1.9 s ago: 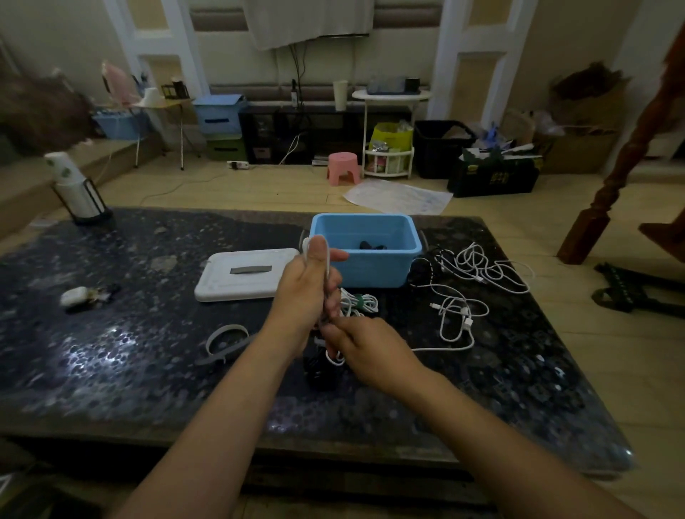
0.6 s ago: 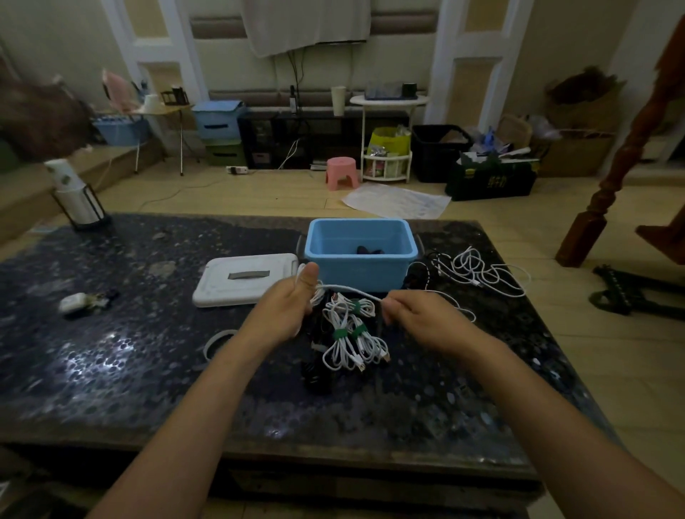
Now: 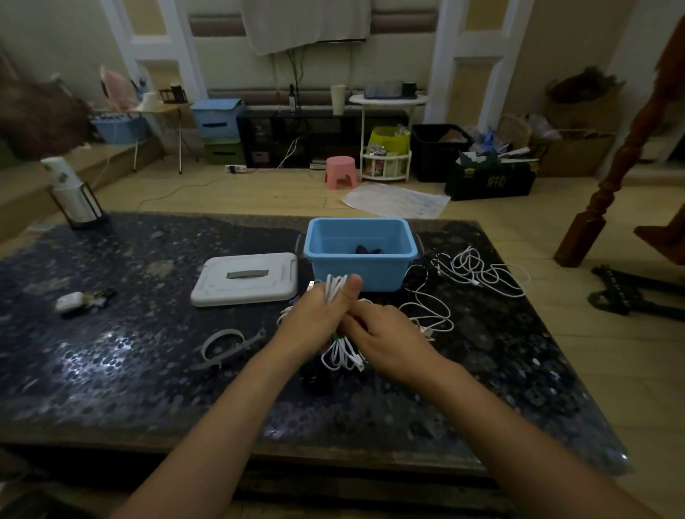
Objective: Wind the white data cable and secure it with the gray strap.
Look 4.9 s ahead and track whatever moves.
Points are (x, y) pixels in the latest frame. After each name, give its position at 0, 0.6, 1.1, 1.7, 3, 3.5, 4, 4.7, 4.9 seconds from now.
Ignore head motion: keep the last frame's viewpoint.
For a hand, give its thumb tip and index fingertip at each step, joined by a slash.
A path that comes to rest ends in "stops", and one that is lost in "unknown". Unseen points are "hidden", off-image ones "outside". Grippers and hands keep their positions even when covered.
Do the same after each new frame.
long white data cable: (334, 291) (321, 287) (315, 289) (345, 304) (318, 294) (324, 291) (328, 297) (349, 311) (349, 319)
left hand: (357, 273)/(357, 301) (331, 255)/(340, 287) (335, 268)/(322, 304) (367, 290)/(347, 333) (316, 244)/(326, 287) (313, 244)/(335, 279) (348, 273)/(344, 316) (389, 355)/(360, 314) (362, 354)/(351, 323)
right hand: (336, 310)/(333, 323) (318, 336)/(327, 360) (353, 326)/(366, 344) (359, 301)/(367, 314) (331, 321)/(332, 346) (321, 331)/(338, 365) (362, 306)/(364, 333) (363, 303)/(362, 323) (360, 310)/(357, 328)

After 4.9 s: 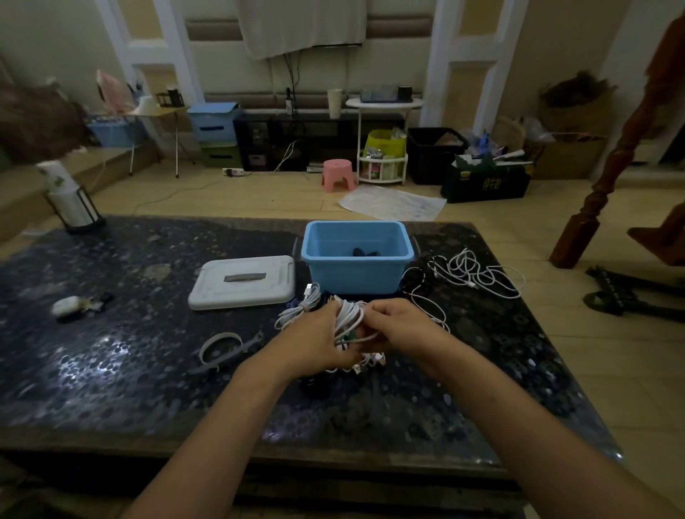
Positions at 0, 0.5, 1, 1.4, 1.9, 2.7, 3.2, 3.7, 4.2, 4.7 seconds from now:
long white data cable: (347, 321) (332, 323) (298, 320) (274, 333) (180, 317) (202, 337) (207, 346) (209, 334) (258, 301) (345, 298)
dark gray strap: (228, 354) (228, 354) (228, 354) (228, 354) (228, 354) (222, 365) (233, 339) (263, 300) (303, 284) (384, 303)
curled light gray strap: (221, 345) (221, 345) (221, 345) (221, 345) (221, 345) (214, 357) (217, 352) (224, 360) stops
left hand: (360, 356)/(348, 325) (330, 337)/(332, 321) (304, 332)/(314, 332) (288, 335)/(286, 349) (182, 322)/(183, 342) (205, 342)/(205, 352) (209, 347)/(211, 358) (213, 335)/(213, 347) (262, 307)/(256, 325) (347, 303)/(345, 317)
right hand: (357, 312)/(354, 330) (341, 318)/(326, 331) (282, 313)/(295, 315) (272, 309)/(275, 326) (241, 317)/(240, 313) (236, 361)/(231, 359) (253, 342)/(252, 340) (275, 317)/(266, 308) (320, 305)/(301, 291) (389, 306)/(379, 303)

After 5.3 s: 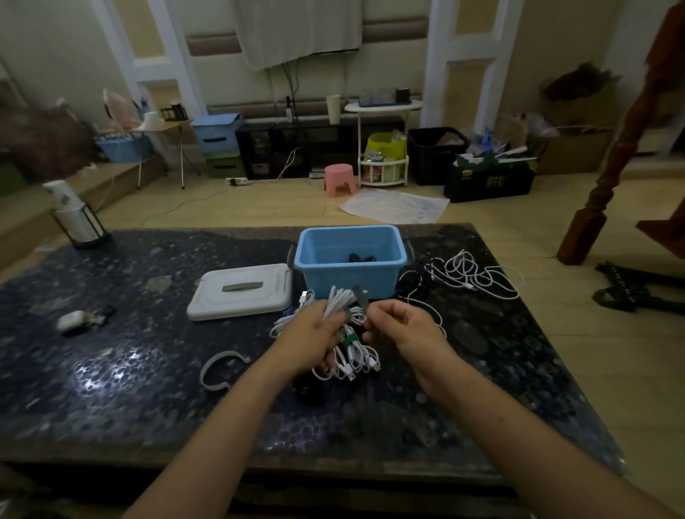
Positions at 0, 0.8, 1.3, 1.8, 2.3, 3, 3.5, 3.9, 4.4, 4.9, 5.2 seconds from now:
long white data cable: (336, 306) (287, 280) (328, 303) (343, 316) (339, 315) (359, 335) (362, 346) (361, 353) (354, 360) stops
dark gray strap: (362, 302) (367, 283) (320, 308) (324, 318) (320, 316) (342, 334) (352, 340) (353, 332) (350, 343) stops
left hand: (342, 311)/(341, 323) (292, 286)/(296, 293) (329, 313)/(330, 327) (338, 312)/(340, 350) (328, 304)/(333, 327) (350, 320)/(347, 332) (359, 322)/(351, 336) (358, 324)/(347, 330) (347, 326)/(342, 335) stops
right hand: (367, 311)/(362, 314) (371, 291)/(367, 291) (330, 320)/(327, 322) (336, 329)/(332, 336) (334, 329)/(335, 340) (370, 336)/(350, 324) (358, 317)/(350, 314) (361, 320)/(359, 299) (355, 323)/(347, 306) (355, 326)/(356, 318) (353, 332)/(353, 323)

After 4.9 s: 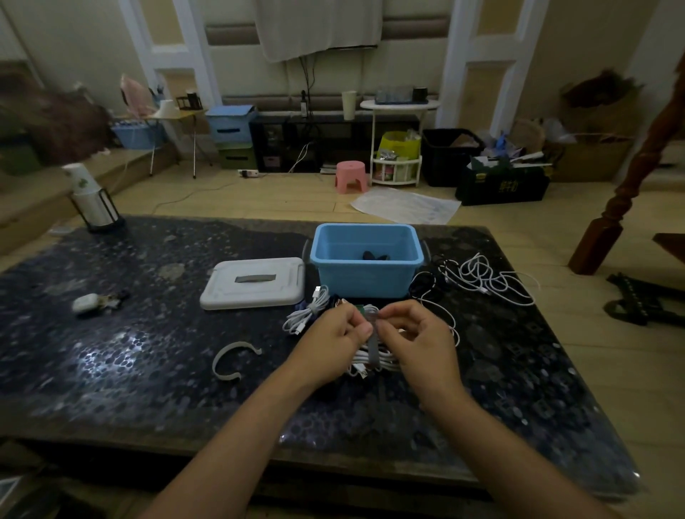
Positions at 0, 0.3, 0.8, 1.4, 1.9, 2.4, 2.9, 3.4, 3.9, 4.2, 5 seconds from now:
long white data cable: (372, 358) (370, 358) (371, 353) (370, 357) (371, 356) (376, 377) (378, 403) (380, 399) (399, 394) (394, 384) (416, 381)
dark gray strap: (374, 342) (370, 344) (374, 344) (373, 347) (373, 345) (370, 363) (375, 392) (375, 389) (391, 386) (386, 377) (409, 379)
left hand: (369, 325)/(365, 334) (366, 323)/(362, 332) (370, 322)/(365, 328) (369, 329)/(362, 326) (373, 325)/(364, 322) (380, 344)/(372, 341) (386, 372)/(378, 367) (386, 365)/(377, 361) (393, 368)/(406, 365) (390, 356)/(389, 357) (410, 363)/(407, 366)
right hand: (376, 324)/(378, 315) (374, 330)/(374, 320) (371, 328)/(375, 318) (371, 330)/(363, 319) (376, 328)/(373, 320) (381, 335)/(378, 343) (390, 365)/(385, 373) (388, 364)/(383, 368) (390, 348)/(389, 361) (383, 334)/(376, 347) (395, 330)/(394, 339)

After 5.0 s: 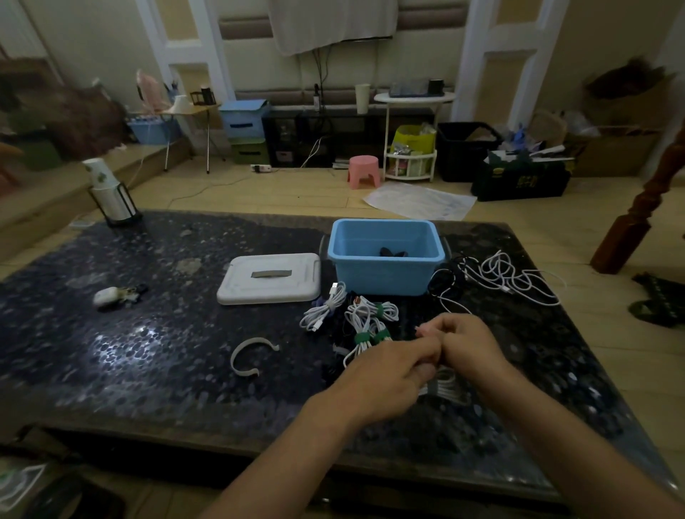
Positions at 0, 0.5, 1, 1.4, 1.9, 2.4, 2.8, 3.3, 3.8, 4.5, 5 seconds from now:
long white data cable: (441, 383) (438, 358) (401, 350) (379, 347) (368, 340) (372, 337) (356, 326) (379, 319) (376, 325) (363, 338) (351, 364)
dark gray strap: (433, 381) (425, 334) (406, 320) (383, 309) (366, 308) (368, 320) (360, 303) (370, 305) (371, 317) (363, 339) (358, 360)
left hand: (436, 365)/(433, 368) (433, 341)/(421, 352) (409, 325)/(405, 331) (388, 327)/(388, 327) (368, 323)/(369, 325) (361, 323)/(371, 326) (360, 302)/(360, 310) (375, 304)/(371, 300) (378, 317)/(370, 312) (367, 326)/(364, 323) (362, 348)/(369, 354)
right hand: (418, 329)/(417, 339) (420, 310)/(416, 314) (405, 301)/(402, 300) (387, 321)/(387, 313) (362, 334)/(371, 324) (357, 345)/(370, 327) (360, 322)/(370, 319) (379, 327)/(373, 323) (382, 335)/(370, 316) (385, 339)/(374, 329) (382, 347)/(374, 345)

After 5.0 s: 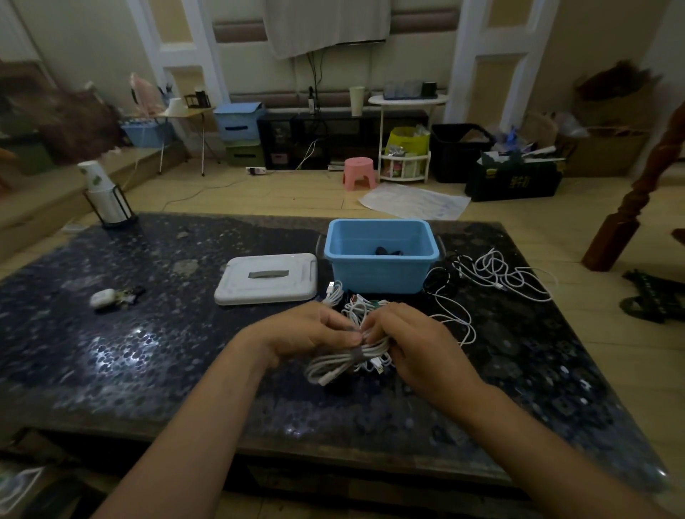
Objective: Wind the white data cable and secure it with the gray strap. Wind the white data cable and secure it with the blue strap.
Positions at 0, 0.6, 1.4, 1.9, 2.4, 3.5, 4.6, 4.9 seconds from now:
long white data cable: (349, 358) (365, 321) (412, 314) (418, 307) (392, 295) (397, 310) stops
dark gray strap: (356, 354) (360, 319) (411, 320) (421, 312) hidden hidden (413, 318) (413, 318)
small white cable bundle: (333, 293) (333, 293) (333, 293) (333, 293) (325, 288) (289, 282) (254, 284) (270, 288)
blue strap: (315, 300) (315, 300) (315, 300) (315, 300) (326, 309) (303, 294) (303, 314) (303, 314)
left hand: (360, 343)/(366, 348) (361, 314)/(365, 317) (378, 353)/(352, 300) (357, 336)/(351, 291) (316, 328)/(318, 303) (281, 295)/(286, 290) (269, 298)/(276, 293) (296, 314)/(297, 294)
right hand: (379, 341)/(371, 339) (350, 312)/(365, 302) (403, 325)/(407, 325) (415, 316)/(419, 308) (377, 319)/(406, 290) (390, 327)/(416, 299) (338, 323)/(340, 317) (342, 300)/(334, 294)

